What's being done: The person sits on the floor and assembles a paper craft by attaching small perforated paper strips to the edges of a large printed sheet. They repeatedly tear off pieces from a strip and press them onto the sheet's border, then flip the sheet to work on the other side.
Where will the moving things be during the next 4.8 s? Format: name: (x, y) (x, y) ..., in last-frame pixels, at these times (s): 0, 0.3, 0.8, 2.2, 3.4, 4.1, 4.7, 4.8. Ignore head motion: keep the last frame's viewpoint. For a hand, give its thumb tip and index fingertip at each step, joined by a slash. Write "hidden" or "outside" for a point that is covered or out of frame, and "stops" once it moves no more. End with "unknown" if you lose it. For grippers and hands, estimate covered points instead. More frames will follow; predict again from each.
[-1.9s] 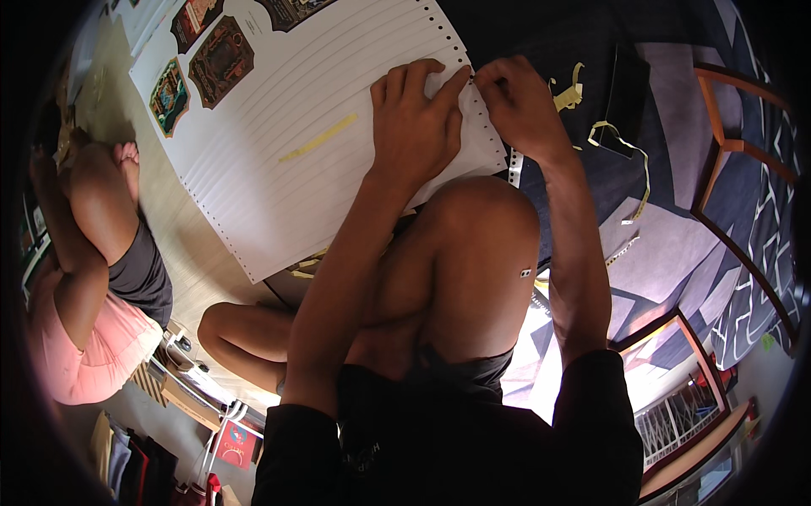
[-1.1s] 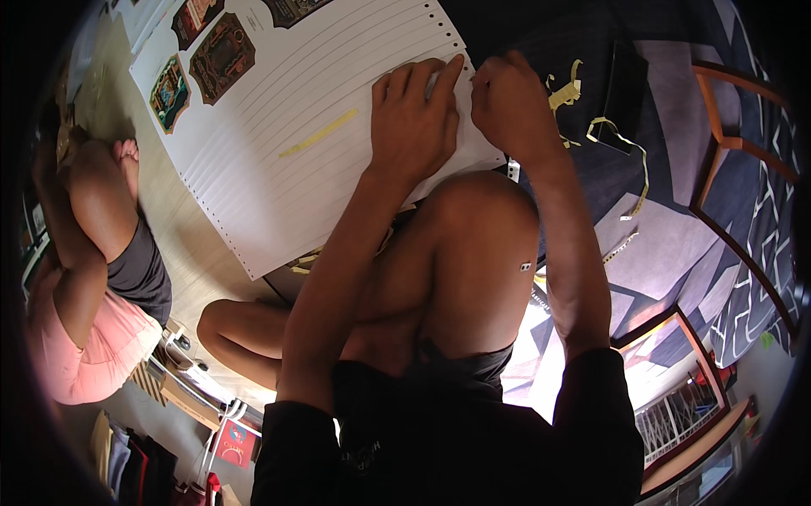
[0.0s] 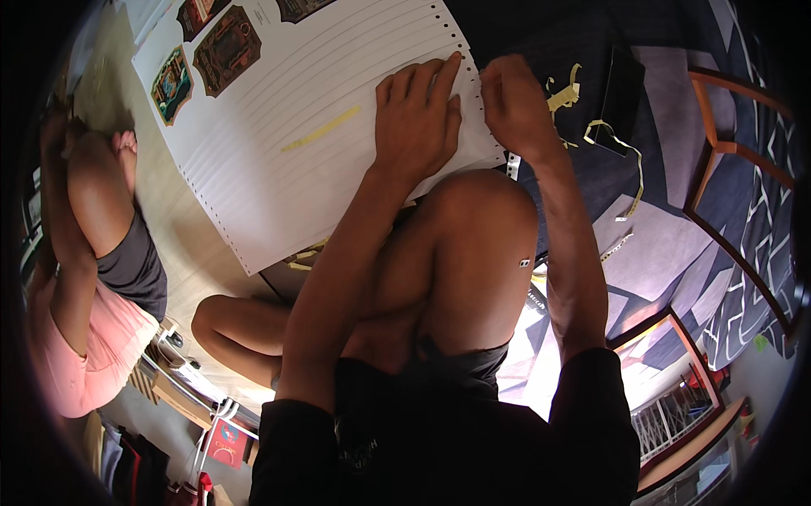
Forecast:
long white perforated paper strip: (616, 247) (616, 247) (616, 247) (616, 247) (616, 247) (616, 247) (616, 247) (615, 263)
left hand: (455, 102)/(459, 57) (456, 102)/(459, 57) (457, 102)/(463, 59) (443, 26)/outside (448, 45)/outside (436, 75)/(455, 19) (420, 108)/(417, 29) (409, 135)/(403, 61)
right hand: (487, 78)/(488, 76) (484, 79)/(485, 77) (480, 79)/(484, 77) (490, 61)/(499, 69) (575, 56)/(543, 63) (641, 228)/(635, 222) (600, 269)/(601, 268) (599, 261)/(600, 263)

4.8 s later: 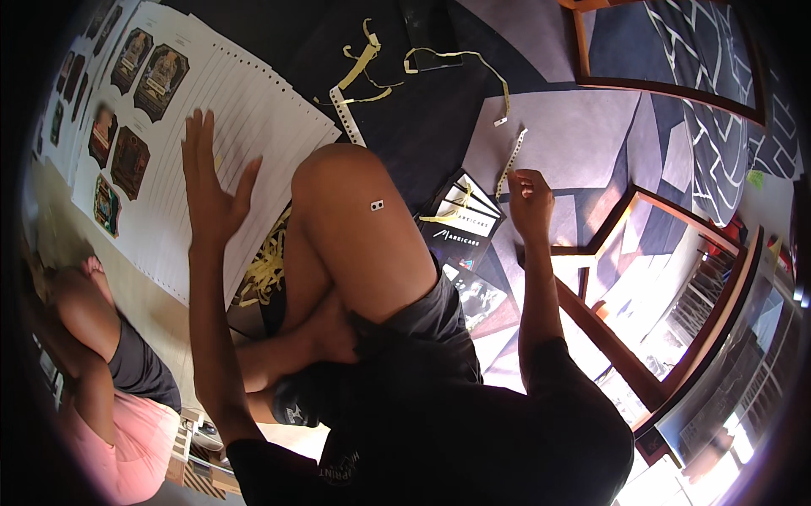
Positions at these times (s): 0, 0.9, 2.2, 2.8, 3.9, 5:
long white perforated paper strip: (511, 162) (413, 245) (418, 241) (400, 263) (344, 325) (341, 326)
left hand: (251, 156)/(211, 111) (352, 260)/(353, 222) (381, 256)/(364, 230) (389, 259)/(369, 239) (349, 303)/(328, 281) (350, 302)/(328, 282)
right hand: (513, 173)/(518, 174) (438, 198)/(440, 193) (451, 202)/(458, 196) (459, 211)/(465, 206) (387, 287)/(371, 278) (371, 301)/(365, 296)

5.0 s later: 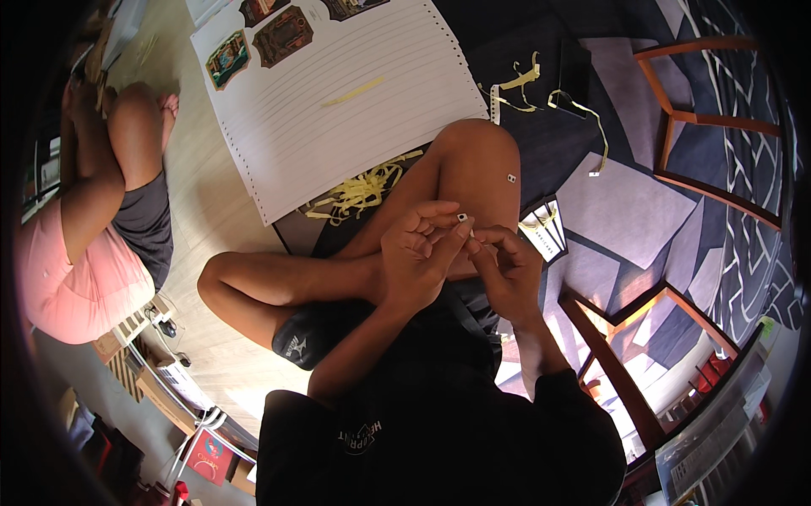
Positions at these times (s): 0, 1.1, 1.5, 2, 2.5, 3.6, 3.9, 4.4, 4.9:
long white perforated paper strip: (471, 231) (462, 231) (459, 237) (528, 250) hidden (540, 201) stops
short white perforated paper piece: hidden hidden hidden (430, 200) (462, 219) (460, 227) (466, 232) stops
left hand: (464, 231)/(455, 206) (442, 199)/(431, 173) (451, 231)/(426, 186) (442, 222)/(419, 186) (459, 241)/(465, 227) (452, 240)/(453, 224) (455, 246)/(458, 228) stops
right hand: (473, 244)/(468, 239) (472, 234)/(465, 233) (464, 242)/(458, 245) (513, 234)/(511, 222) (505, 221)/(502, 202) (478, 235)/(466, 234) stops

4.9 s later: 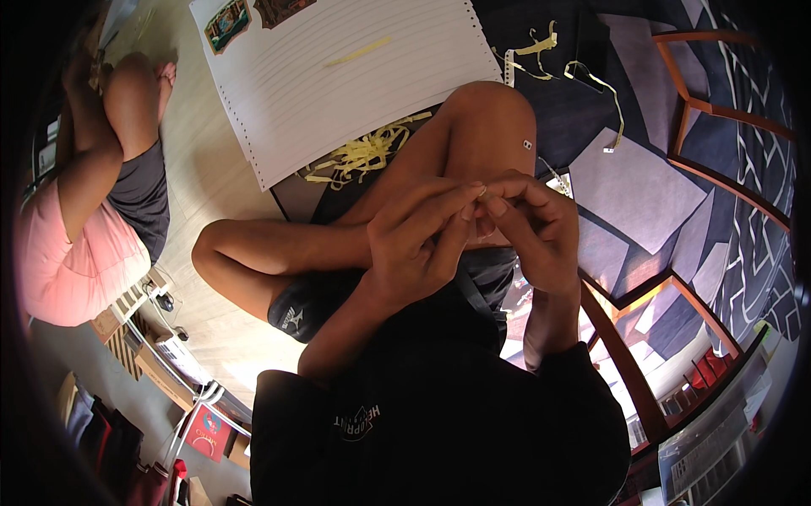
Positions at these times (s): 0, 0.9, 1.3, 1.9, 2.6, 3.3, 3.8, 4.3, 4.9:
short white perforated paper piece: (482, 194) (475, 192) (444, 177) (466, 208) (495, 250) (498, 240) (533, 94) (484, 46) (485, 42)
small yellow backing paper piece: hidden hidden (483, 199) (561, 173) (547, 140) stops
left hand: (465, 207)/(475, 186) (466, 196)/(471, 181) (418, 164)/(434, 162) (459, 220)/(425, 141) (479, 257)/(454, 129) (483, 245)/(461, 119) (456, 97)/(436, 65) (466, 55)/(465, 35) (466, 57)/(479, 38)
right hand: (491, 200)/(479, 195) (480, 202)/(477, 192) (509, 215)/(505, 208) (560, 180)/(573, 188) (514, 241)/(501, 238) (522, 248)/(515, 241) (550, 119)/(545, 112) (495, 56)/(492, 58) (494, 54)/(491, 58)

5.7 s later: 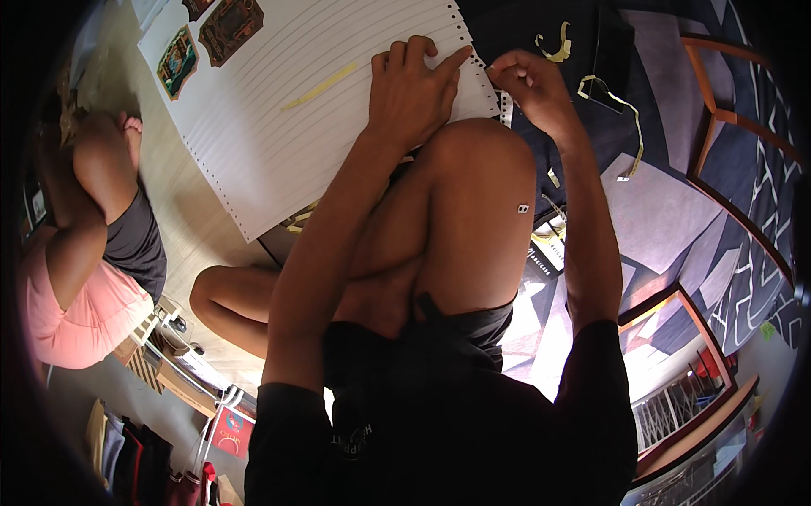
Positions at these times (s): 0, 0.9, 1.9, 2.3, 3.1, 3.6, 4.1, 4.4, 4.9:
left hand: (452, 76)/(467, 53) (449, 77)/(465, 54) (449, 78)/(466, 54) (451, 82)/(463, 59) (446, 86)/(465, 66) (441, 88)/(465, 70) (435, 95)/(474, 73) (434, 92)/(474, 70) (433, 82)/(464, 53)
right hand: (492, 73)/(492, 69) (489, 63)/(503, 40) (505, 62)/(516, 34) (509, 86)/(511, 50) (506, 85)/(498, 50) (503, 87)/(491, 55) (510, 73)/(510, 45) (487, 64)/(494, 41) (483, 59)/(492, 34)

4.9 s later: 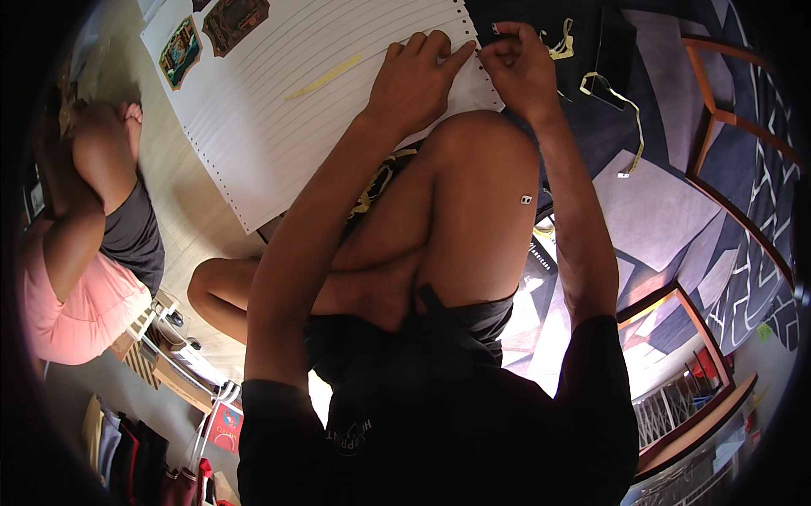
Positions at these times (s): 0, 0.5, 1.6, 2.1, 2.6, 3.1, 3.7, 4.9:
left hand: (438, 75)/(470, 48) (440, 74)/(471, 48) (454, 72)/(471, 44) (452, 75)/(470, 46) (448, 79)/(471, 53) (457, 81)/(474, 56) (446, 84)/(473, 57) (457, 85)/(475, 56)

